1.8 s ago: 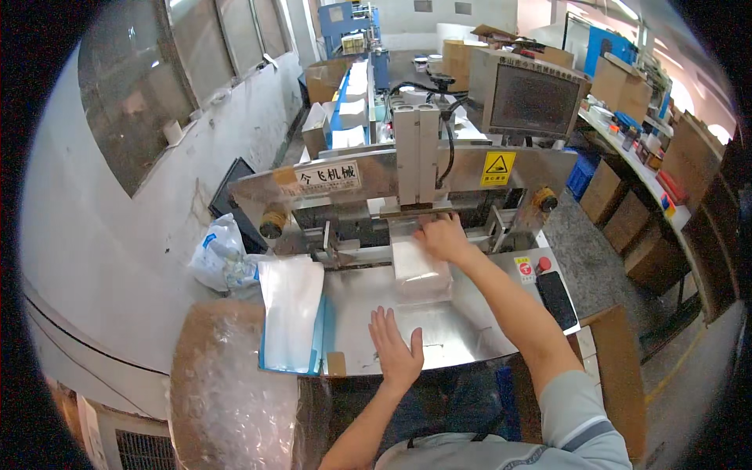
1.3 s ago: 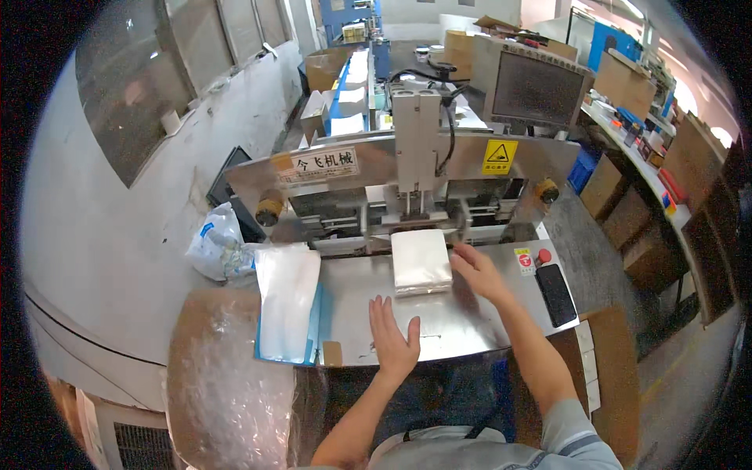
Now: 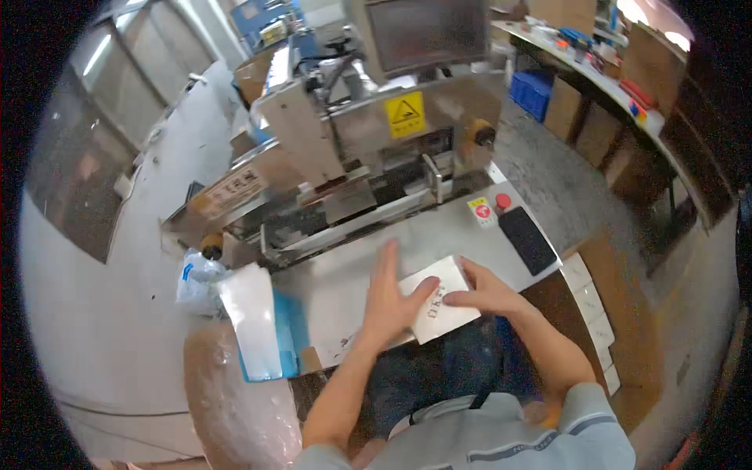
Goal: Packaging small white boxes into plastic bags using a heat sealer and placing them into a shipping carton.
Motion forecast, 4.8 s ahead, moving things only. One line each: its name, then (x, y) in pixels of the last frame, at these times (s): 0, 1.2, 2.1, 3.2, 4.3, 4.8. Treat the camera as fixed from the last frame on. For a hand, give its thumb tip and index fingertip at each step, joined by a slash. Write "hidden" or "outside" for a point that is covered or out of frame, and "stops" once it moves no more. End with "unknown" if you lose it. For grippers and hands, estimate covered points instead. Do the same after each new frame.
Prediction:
small white box: (438, 300) (599, 355) hidden hidden hidden hidden
clear plastic bag: hidden hidden (255, 322) (416, 361) (390, 306) (377, 238)
left hand: (438, 285)/(408, 248) (283, 348)/(285, 342) (234, 320)/(231, 318) (397, 356)/(380, 337) (365, 293)/(362, 297) (346, 210)/(348, 212)
right hand: (451, 299)/(448, 265) (600, 365)/(602, 365) (586, 272)/(584, 261) (426, 343)/(428, 333) (419, 282)/(424, 281) (385, 196)/(393, 195)

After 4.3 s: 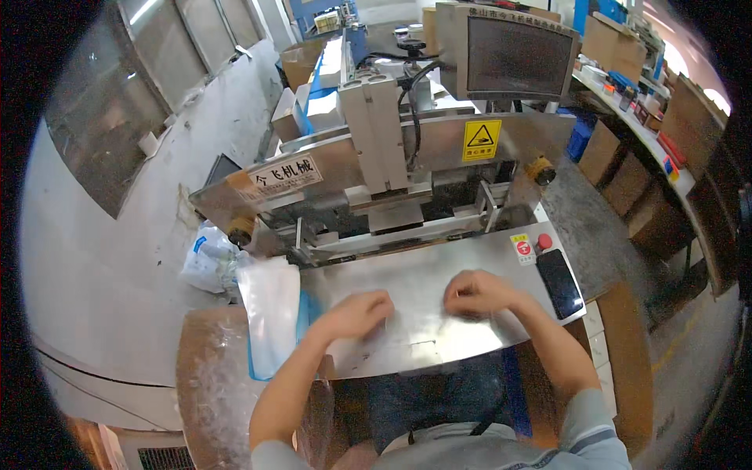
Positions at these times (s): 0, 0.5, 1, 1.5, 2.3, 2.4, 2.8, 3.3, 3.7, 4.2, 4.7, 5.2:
clear plastic bag: (418, 327) (413, 253) (407, 274) (404, 270) hidden hidden hidden hidden hidden hidden hidden hidden
small white box: hidden hidden hidden hidden (405, 264) (405, 264) (405, 264) (410, 267) (475, 314) (638, 367) (580, 423) hidden
left hand: (395, 310)/(389, 312) (386, 218)/(386, 219) (436, 330)/(415, 307) (437, 332)/(413, 313) (415, 330)/(380, 312) (413, 331)/(378, 313) (401, 307)/(373, 292) (405, 267)/(386, 266) (449, 321)/(440, 306) (336, 230)/(339, 231) (350, 277)/(348, 265) (211, 371)/(208, 371)
right hand: (454, 308)/(457, 307) (430, 211)/(436, 212) (409, 245)/(408, 217) (410, 236)/(411, 213) (415, 221)/(421, 209) (422, 232)/(427, 215) (443, 266)/(448, 247) (431, 267)/(431, 251) (491, 310)/(488, 289) (639, 378)/(649, 369) (567, 448)/(564, 451) (605, 369)/(607, 361)

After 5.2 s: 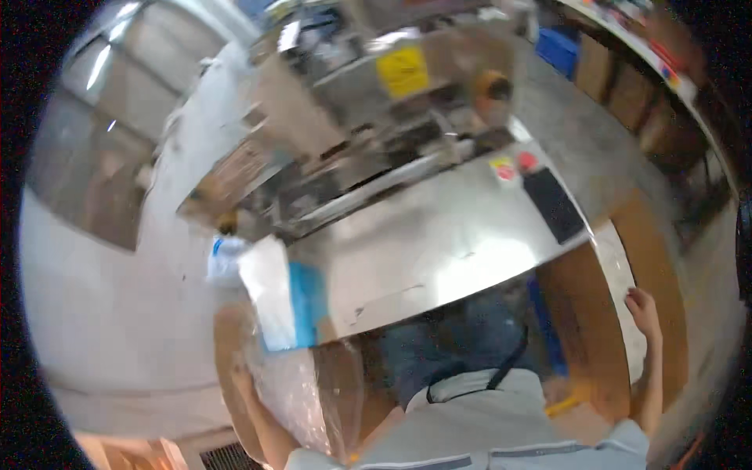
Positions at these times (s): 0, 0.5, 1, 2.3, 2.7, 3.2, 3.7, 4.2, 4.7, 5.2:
clear plastic bag: hidden (293, 288) (414, 324) (413, 280) (403, 205) (398, 220) (397, 217) (406, 211) hidden hidden
small white box: hidden hidden hidden hidden hidden hidden hidden (337, 226) (337, 226) (360, 231)
left hand: (260, 353)/(259, 355) (270, 287)/(267, 288) (386, 331)/(390, 320) (391, 259)/(390, 259) (371, 184)/(372, 181) (434, 273)/(408, 254) (435, 272)/(406, 254) (414, 269)/(372, 260) (408, 270)/(370, 260) (373, 221)/(375, 224)
right hand: (639, 305)/(642, 296) (607, 274)/(608, 252) (442, 291)/(435, 266) (440, 239)/(444, 239) (409, 165)/(412, 163) (402, 196)/(394, 172) (401, 185)/(393, 166) (400, 174)/(399, 162) (425, 202)/(428, 182) (410, 213)/(417, 194)

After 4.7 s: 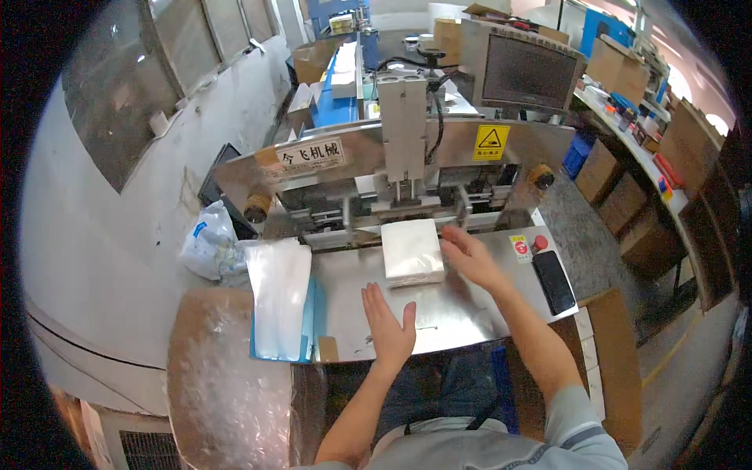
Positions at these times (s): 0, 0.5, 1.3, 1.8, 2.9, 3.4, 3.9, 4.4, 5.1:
small white box: (412, 251) (420, 254) (508, 304) (640, 372) hidden hidden hidden hidden hidden
clear plastic bag: hidden hidden hidden hidden hidden (277, 278) (436, 359) (450, 361) (417, 316)
left hand: (416, 306)/(378, 287) (392, 250)/(383, 253) (415, 258)/(400, 247) (351, 217)/(358, 220) (220, 325)/(220, 323) (255, 276)/(253, 272) (423, 363)/(429, 355) (444, 361)/(442, 334) (400, 289)/(399, 290)
right hand: (448, 247)/(449, 229) (435, 253)/(437, 237) (503, 311)/(499, 293) (632, 393)/(645, 389) (607, 342)/(604, 338) (581, 320)/(578, 310) (460, 339)/(462, 333) (458, 358)/(461, 351) (456, 282)/(457, 282)

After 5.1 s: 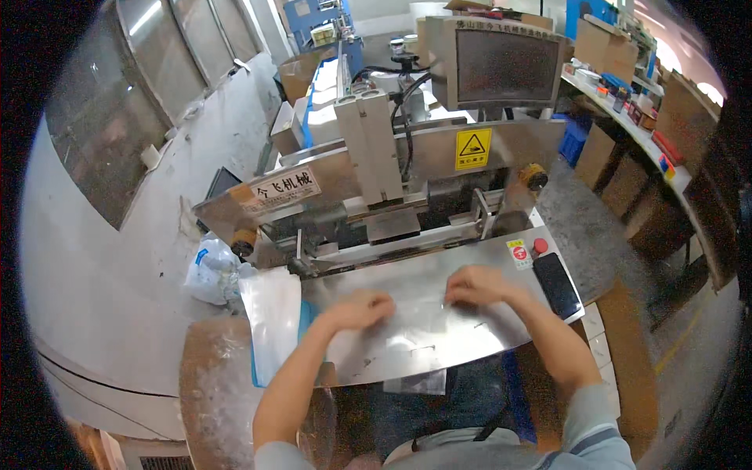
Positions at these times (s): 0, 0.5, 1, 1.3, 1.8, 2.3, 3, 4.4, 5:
clear plastic bag: (416, 335) (415, 261) (412, 276) (405, 271) (408, 272) hidden hidden hidden hidden
small white box: hidden hidden hidden hidden hidden (410, 270) (406, 269) (646, 395) (611, 431)
left hand: (396, 309)/(397, 309) (395, 234)/(388, 234) (437, 323)/(415, 301) (440, 327)/(413, 307) (435, 325)/(400, 304) (423, 323)/(384, 305) (387, 270)/(374, 267) (391, 253)/(385, 255) (348, 332)/(337, 316)
right hand: (454, 298)/(456, 297) (436, 220)/(437, 218) (414, 253)/(413, 226) (413, 253)/(412, 227) (412, 232)/(413, 219) (418, 229)/(419, 212) (437, 270)/(441, 254) (640, 404)/(665, 397) (616, 440)/(615, 443)

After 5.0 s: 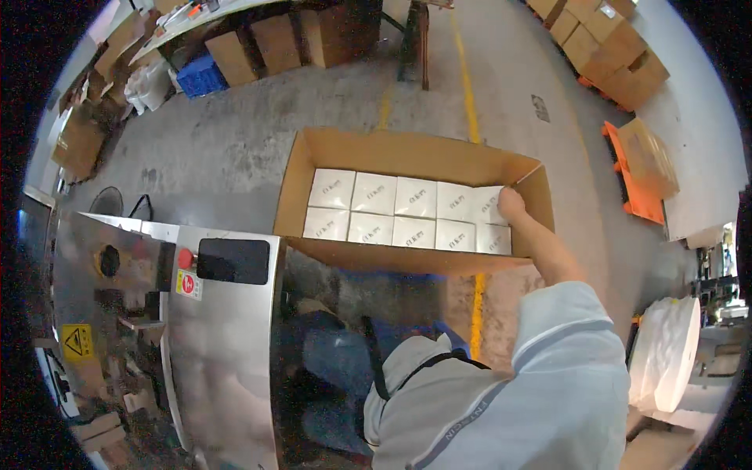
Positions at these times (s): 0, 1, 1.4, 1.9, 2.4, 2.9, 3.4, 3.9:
clear plastic bag: hidden hidden outside (259, 464) (290, 453) (291, 436) (235, 421) (187, 404)
left hand: outside outside outside outside (282, 447)/(283, 448) (295, 445)/(287, 436) (210, 426)/(215, 420) (161, 393)/(159, 392)
right hand: (506, 200)/(508, 202) (390, 216)/(387, 202) (282, 295)/(264, 271) (255, 455)/(249, 449) (261, 453)/(255, 445) (291, 424)/(287, 414) (201, 385)/(205, 376) (166, 382)/(158, 372)

